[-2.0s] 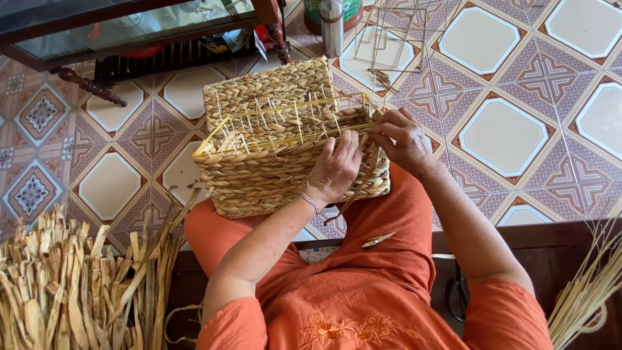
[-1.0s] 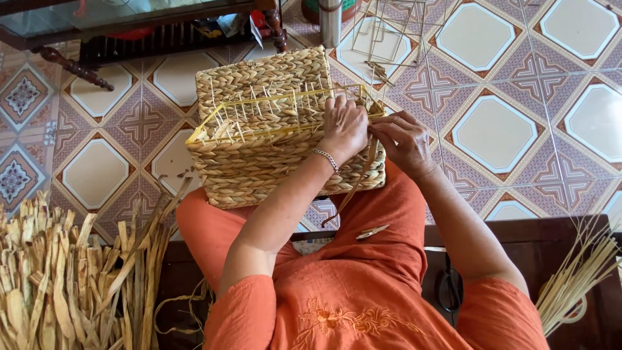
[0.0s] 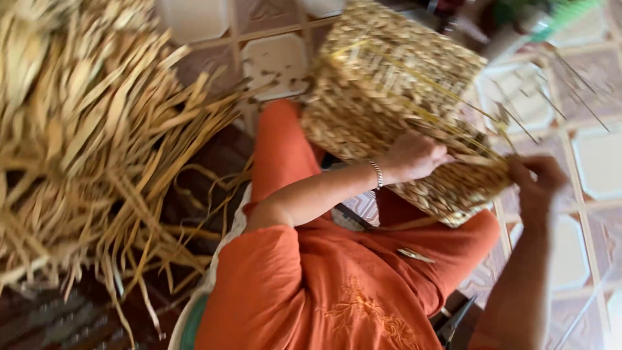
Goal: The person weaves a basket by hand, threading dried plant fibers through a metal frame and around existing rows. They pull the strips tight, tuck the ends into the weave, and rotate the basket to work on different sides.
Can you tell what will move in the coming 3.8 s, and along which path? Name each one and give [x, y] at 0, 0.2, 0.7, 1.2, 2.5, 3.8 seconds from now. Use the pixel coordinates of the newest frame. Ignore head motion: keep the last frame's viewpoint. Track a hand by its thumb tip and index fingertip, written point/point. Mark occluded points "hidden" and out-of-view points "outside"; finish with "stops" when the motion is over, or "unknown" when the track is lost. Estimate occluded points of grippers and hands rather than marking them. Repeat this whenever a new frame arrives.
woven basket with yellow wire frame: [408, 141] [402, 142] [419, 150] [412, 141] [405, 131] [412, 135]
short dried fiber strip: [428, 221] [444, 212] [470, 218] hidden [415, 200] [461, 166]
long dried fiber strip: hidden hidden [216, 122] [270, 147] [340, 121] [357, 112]
left hand: [449, 160]/[431, 163] [384, 139]/[375, 141] [191, 150]/[192, 139] [373, 139]/[371, 128] [480, 176]/[488, 166] [450, 140]/[450, 138]
right hand: [511, 165]/[516, 167] [506, 163]/[514, 162] [533, 174]/[537, 174] [539, 176]/[548, 179] [505, 149]/[505, 151] [496, 158]/[496, 158]

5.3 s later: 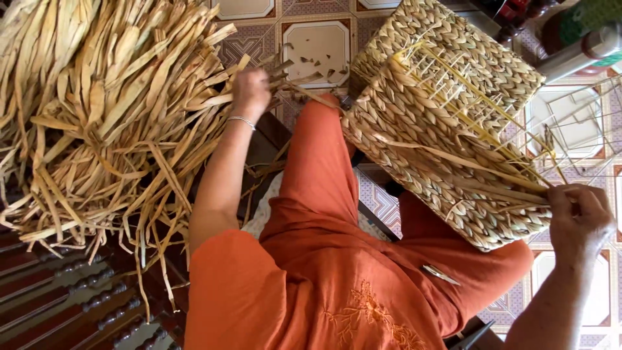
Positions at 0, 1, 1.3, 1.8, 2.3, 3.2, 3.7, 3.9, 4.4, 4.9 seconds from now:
woven basket with yellow wire frame: [447, 156] [452, 157] [467, 151] [464, 156] [456, 151] [467, 154] [468, 157] [464, 160] [451, 156] [455, 155]
short dried fiber strip: [496, 194] hidden hidden [515, 211] [518, 204] [488, 185] [469, 166] [461, 163] hidden hidden
long dried fiber strip: [437, 156] [452, 161] [442, 154] [431, 148] [424, 142] [475, 163] [490, 150] [480, 132] [418, 156] [418, 163]
long dried fiber strip: [296, 89] [338, 106] [360, 118] [371, 133] [426, 175] [479, 180] [497, 150] [486, 134] [380, 164] [378, 171]
left hand: [260, 81]/[266, 86] [417, 127]/[420, 121] [540, 198]/[542, 188] [537, 196]/[542, 197] [479, 185]/[489, 181] [443, 183]/[450, 178] [475, 130]/[467, 123] [485, 117]/[471, 88] [510, 172]/[517, 167] [518, 172]/[508, 173]
right hand: [558, 201]/[557, 200] [556, 208]/[560, 206] [546, 212]/[552, 212] [556, 199]/[562, 202] [546, 192]/[545, 184] [546, 197]/[553, 190] [548, 198]/[552, 189] [546, 197]/[548, 189] [542, 196]/[545, 188] [534, 200]/[547, 189]

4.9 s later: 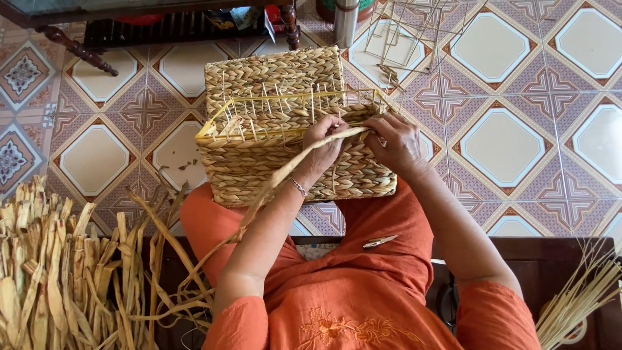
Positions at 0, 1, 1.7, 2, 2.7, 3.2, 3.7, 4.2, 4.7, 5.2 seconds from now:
short dried fiber strip: hidden [329, 180] [325, 181] [343, 163] [288, 92] [295, 79] [297, 90] [295, 127] [328, 148] [338, 151]
long dried fiber strip: [277, 178] [239, 167] [225, 187] [248, 173] [267, 185] [271, 197] [275, 196] [263, 165] [257, 167] [265, 174]
long dried fiber strip: [253, 209] [315, 183] [310, 183] [234, 239] [233, 222] [238, 232] [242, 229] [248, 227] [334, 163] [282, 181]
left hand: [347, 124]/[344, 129] [319, 130]/[319, 111] [293, 156]/[291, 154] [342, 193]/[329, 163] [350, 165]/[350, 156] [339, 131]/[339, 131] [347, 134]/[348, 126] [346, 149]/[348, 146] [314, 156]/[311, 153] [346, 183]/[335, 161]
right hand: [370, 135]/[367, 123] [356, 140]/[364, 138] [361, 124]/[366, 118] [357, 119]/[360, 122] [355, 131]/[354, 125] [358, 131]/[359, 125] [360, 131]/[360, 124] [348, 129]/[353, 130] [348, 126]/[353, 129] [350, 122]/[346, 121]

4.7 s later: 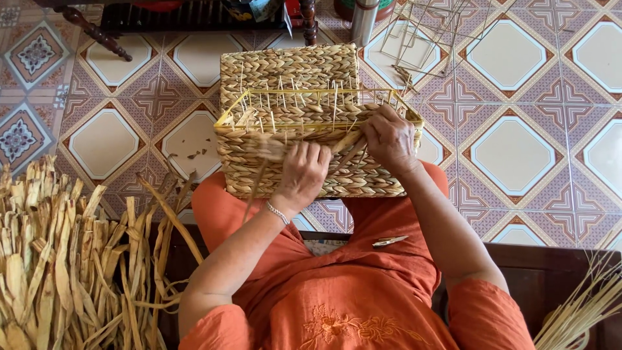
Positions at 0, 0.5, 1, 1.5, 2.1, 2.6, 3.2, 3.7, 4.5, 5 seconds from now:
short dried fiber strip: [340, 145] [350, 149] hidden hidden hidden [325, 190] [322, 187] [330, 176] [312, 127] [315, 82]
long dried fiber strip: [267, 160] [276, 168] [252, 172] [280, 176] [282, 161] [312, 178] [246, 188] [245, 193] [297, 126] [270, 177]
long dried fiber strip: [345, 160] [292, 175] [233, 192] [247, 210] [220, 248] [260, 216] [307, 179] hidden hidden [240, 217]
left hand: [326, 153]/[322, 149] [357, 182]/[347, 159] [329, 132]/[328, 125] [342, 132]/[346, 133] [352, 138]/[348, 136] [314, 119]/[314, 113] [318, 139]/[309, 140] [316, 140]/[311, 133] [295, 127]/[282, 120] [333, 124]/[331, 119]
right hand: [362, 125]/[367, 127] [365, 121]/[361, 119] [355, 139]/[354, 127] [361, 130]/[364, 126] [360, 127]/[362, 117] [354, 134]/[356, 130] [347, 132]/[350, 127] [346, 118]/[354, 108] [336, 134]/[335, 124] [349, 126]/[347, 122]

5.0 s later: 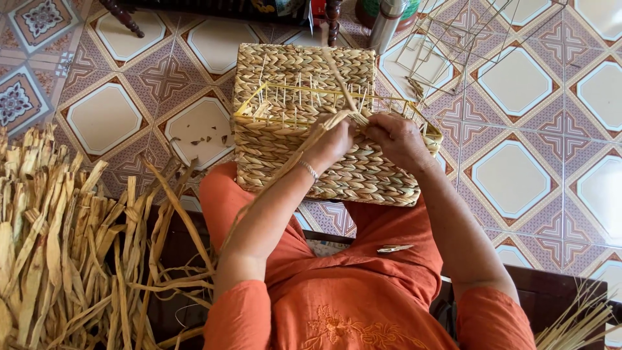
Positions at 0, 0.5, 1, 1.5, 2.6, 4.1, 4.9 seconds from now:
woven basket with yellow wire frame: [334, 147] [336, 149] [336, 148] [337, 149] [339, 145] [346, 142] [347, 142]
short dried fiber strip: [340, 83] [312, 129] [339, 164] [351, 148] [323, 155] [333, 170] [345, 167]
long dried fiber strip: [282, 172] [282, 178] [256, 167] [266, 200] [270, 147] [270, 147] [302, 152]
long dried fiber strip: [248, 209] [247, 216] hidden hidden [332, 170] [359, 160] [326, 171]
left hand: [350, 127]/[349, 121] [344, 138]/[345, 141] [322, 137]/[333, 115] [334, 155]/[332, 147] [298, 199]/[303, 185] [355, 134]/[355, 136] [346, 107]/[347, 107]
right hand: [369, 130]/[367, 126] [365, 131]/[364, 122] [358, 139]/[358, 132] [361, 128]/[364, 127] [362, 120]/[365, 126] [367, 146]/[365, 129] [364, 149]/[359, 130]

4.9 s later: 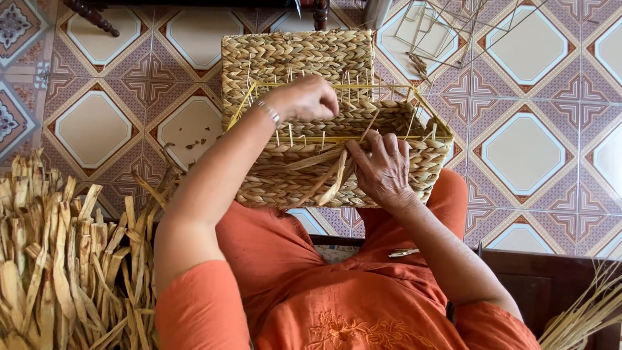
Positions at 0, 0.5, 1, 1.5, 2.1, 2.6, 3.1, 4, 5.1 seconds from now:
woven basket with yellow wire frame: [338, 151] [337, 145] [331, 147] [331, 142] [324, 145] [329, 149] [330, 154] [335, 155] [337, 150]
short dried fiber strip: [337, 177] [345, 167] [356, 148] [366, 145] [346, 148] [332, 126] [323, 109] hidden hidden
long dried fiber strip: [292, 165] [307, 163] [308, 166] [303, 163] [299, 163] [306, 165] [304, 162] [304, 159] [342, 147]
long dried fiber strip: [319, 183] [320, 184] [323, 180] [322, 177] [312, 177] [316, 179] [320, 172] [315, 170] [350, 152]
left hand: [335, 111]/[336, 111] [343, 138]/[348, 140] [295, 105]/[296, 96] [339, 135]/[336, 137] [259, 107]/[252, 95] [328, 127]/[333, 128] [315, 130]/[310, 126] [301, 151]/[297, 143] [345, 162]/[327, 177]
right hand: [356, 157]/[349, 138] [356, 156]/[349, 137] [351, 163]/[355, 153] [363, 163]/[360, 149] [356, 162]/[356, 146] [352, 164]/[358, 145] [360, 153]/[359, 147] [428, 156]/[449, 137] [428, 156]/[445, 140]

